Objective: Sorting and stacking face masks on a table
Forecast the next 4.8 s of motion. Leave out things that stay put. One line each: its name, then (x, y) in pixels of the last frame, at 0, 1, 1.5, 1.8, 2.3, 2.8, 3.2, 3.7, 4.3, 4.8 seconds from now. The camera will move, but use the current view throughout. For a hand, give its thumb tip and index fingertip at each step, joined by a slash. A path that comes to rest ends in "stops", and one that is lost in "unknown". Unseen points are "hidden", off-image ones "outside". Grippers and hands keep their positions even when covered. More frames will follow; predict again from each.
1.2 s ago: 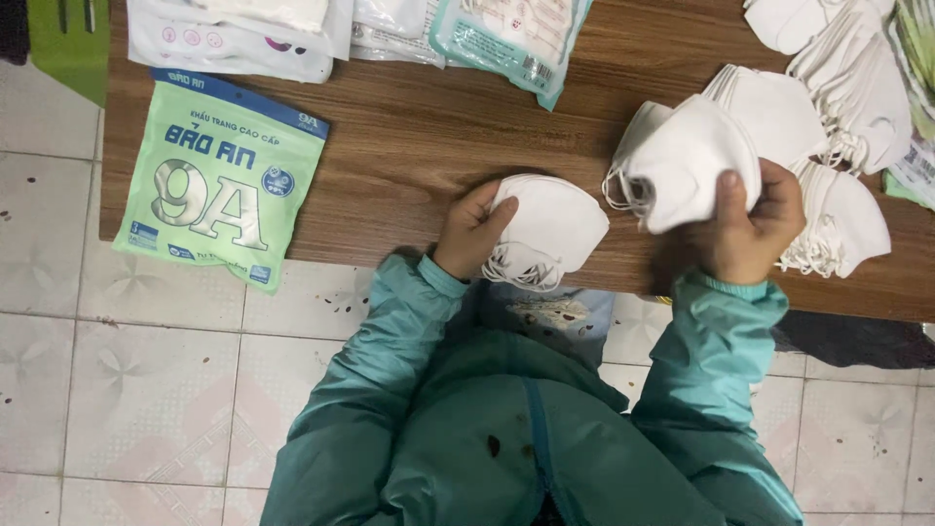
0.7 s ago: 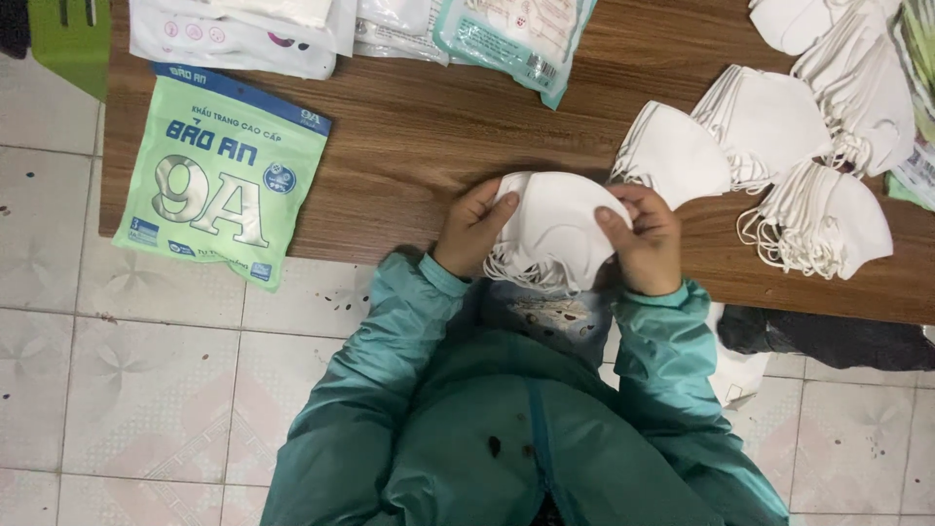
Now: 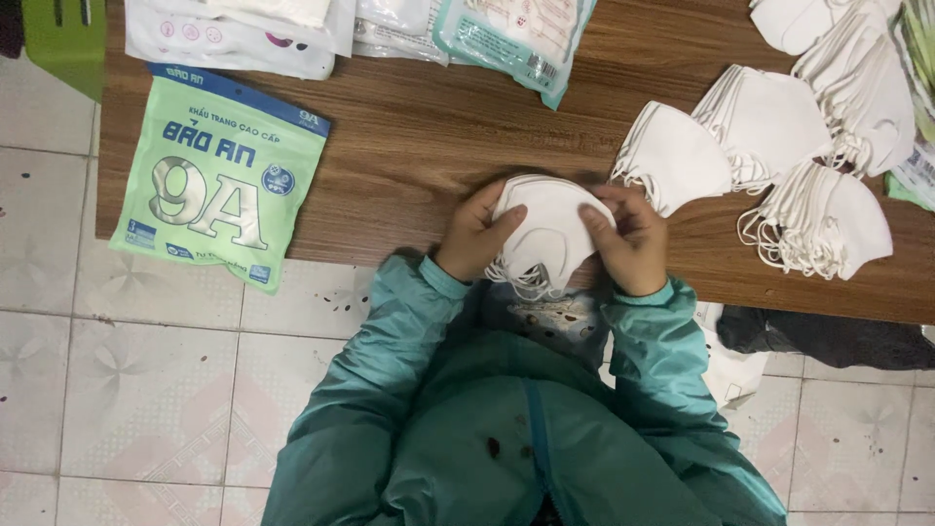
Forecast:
white face mask: (678, 155) (689, 166) (565, 233) (558, 234) (562, 232) (563, 231) (562, 232) hidden hidden hidden
white face mask: hidden hidden (672, 153) (672, 153) (672, 153) (673, 154) (684, 189) (571, 236) stops
left hand: (524, 208)/(522, 173) (525, 216)/(539, 203) (525, 210)/(535, 203) (520, 207)/(529, 210) (526, 205)/(535, 202) (526, 207)/(510, 228) (522, 207)/(525, 213) (506, 198)/(523, 212) stops
right hand: (580, 208)/(594, 188) (728, 176)/(737, 177) (597, 211)/(606, 206) (586, 215)/(596, 210) (680, 182)/(727, 154) (718, 176)/(726, 174) (731, 208)/(744, 198) (610, 225)/(618, 217) (608, 225)/(615, 218) (615, 221)/(623, 213)

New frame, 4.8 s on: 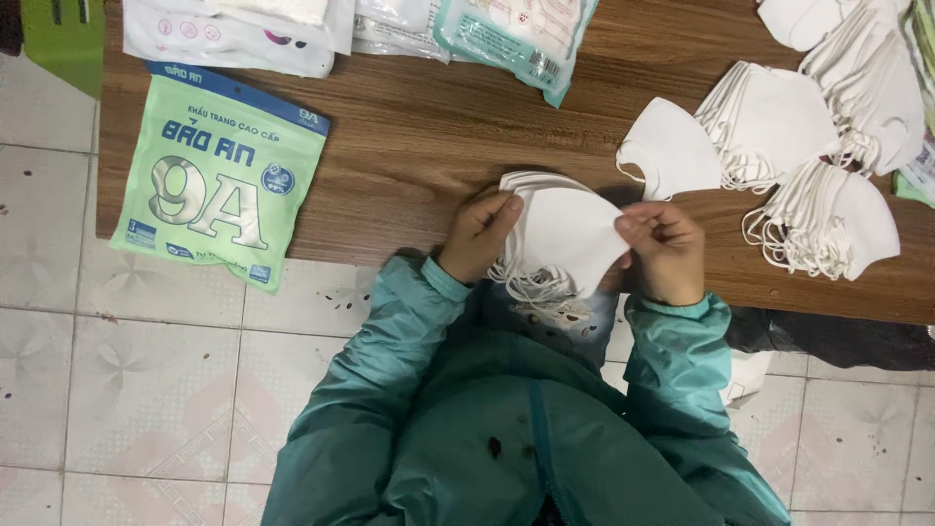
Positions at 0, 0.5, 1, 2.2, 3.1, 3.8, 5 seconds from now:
stack of white face masks: (552, 237) (552, 237) (555, 233) (558, 239) (512, 201) (547, 208) (542, 219)
white face mask: (669, 148) (669, 148) (644, 173) (576, 247) hidden hidden hidden
small stack of white face masks: hidden hidden hidden hidden (632, 182) (677, 162) (677, 162)
white face mask: hidden hidden hidden hidden hidden (715, 171) (547, 216)
left hand: (514, 200)/(522, 218) (526, 209)/(531, 211) (521, 200)/(532, 195) (535, 219)/(545, 206) (467, 180)/(476, 166) (512, 185)/(523, 172) (505, 181)/(526, 186)
right hand: (618, 220)/(626, 212) (605, 216)/(612, 211) (647, 181)/(661, 170) (575, 234)/(593, 226) (645, 188)/(687, 152) (763, 174)/(783, 167) (589, 197)/(594, 188)

